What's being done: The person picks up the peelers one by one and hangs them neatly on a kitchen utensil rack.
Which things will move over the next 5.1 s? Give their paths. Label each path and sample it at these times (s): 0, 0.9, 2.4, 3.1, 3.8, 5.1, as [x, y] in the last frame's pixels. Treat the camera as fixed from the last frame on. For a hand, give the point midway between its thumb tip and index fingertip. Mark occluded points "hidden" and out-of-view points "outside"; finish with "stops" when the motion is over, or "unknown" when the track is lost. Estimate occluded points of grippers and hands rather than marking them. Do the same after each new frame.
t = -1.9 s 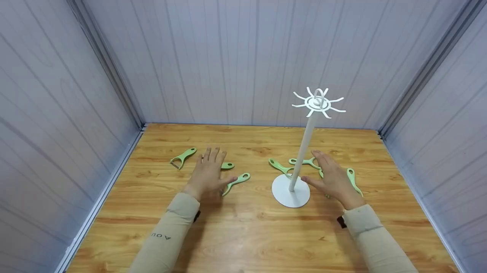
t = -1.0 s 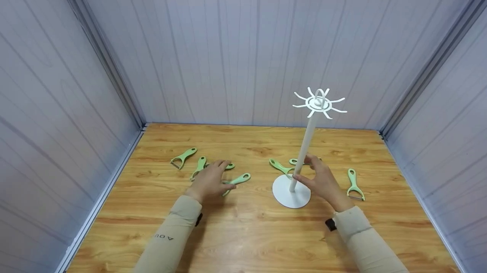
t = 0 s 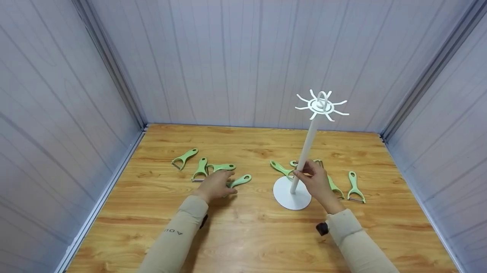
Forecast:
pale mint-green peeler: [238, 182] [238, 182] [238, 169] [241, 155] [243, 145] [260, 132]
left hand: [234, 180] [233, 187] [231, 172] [235, 157] [240, 147] [259, 134]

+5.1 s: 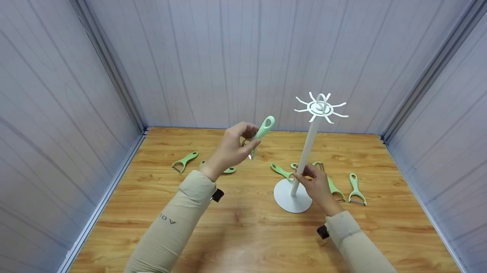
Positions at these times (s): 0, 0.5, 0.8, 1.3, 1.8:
pale mint-green peeler: [259, 134] [268, 129] [275, 128] [284, 129] [294, 132]
left hand: [258, 136] [267, 130] [274, 129] [283, 131] [290, 134]

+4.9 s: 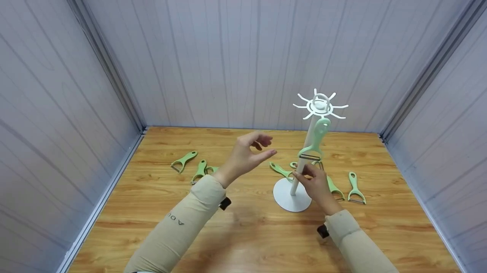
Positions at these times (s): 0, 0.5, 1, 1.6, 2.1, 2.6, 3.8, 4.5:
left hand: [272, 144] [251, 147] [238, 152] [229, 152] [226, 149] [227, 149] [222, 164] [223, 170]

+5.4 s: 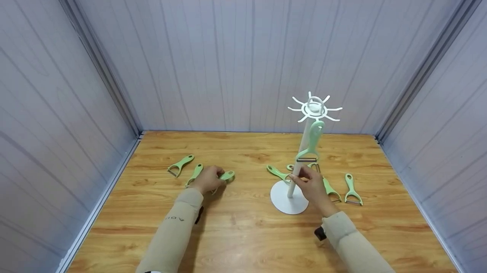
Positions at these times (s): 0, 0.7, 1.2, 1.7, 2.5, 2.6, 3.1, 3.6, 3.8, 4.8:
green peeler: [223, 178] [228, 162] [230, 156] [238, 153] [252, 150] [253, 149] [257, 146] [262, 143] [265, 142] [279, 137]
left hand: [224, 177] [231, 161] [233, 153] [241, 151] [254, 149] [255, 148] [259, 144] [264, 141] [266, 140] [280, 137]

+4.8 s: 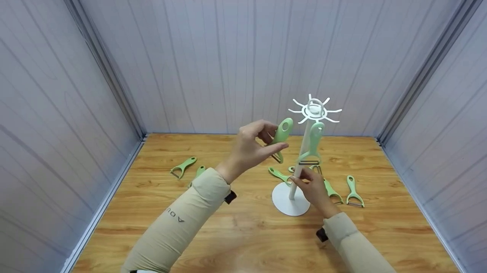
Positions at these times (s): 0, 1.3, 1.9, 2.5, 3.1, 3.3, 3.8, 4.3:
green peeler: [280, 138] [294, 135] stops
left hand: [281, 138] [294, 135] [295, 137] [280, 141] [258, 147] [252, 148] [238, 147] [225, 147]

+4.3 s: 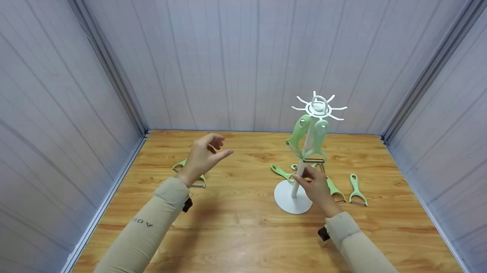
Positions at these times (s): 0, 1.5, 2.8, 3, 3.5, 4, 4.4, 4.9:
green peeler: [202, 179] [202, 179] [202, 179] [202, 179] [200, 173] [200, 173] [204, 174] [209, 170]
left hand: [227, 145] [206, 160] [202, 161] [202, 162] [203, 172] [200, 172] [204, 175] [209, 168]

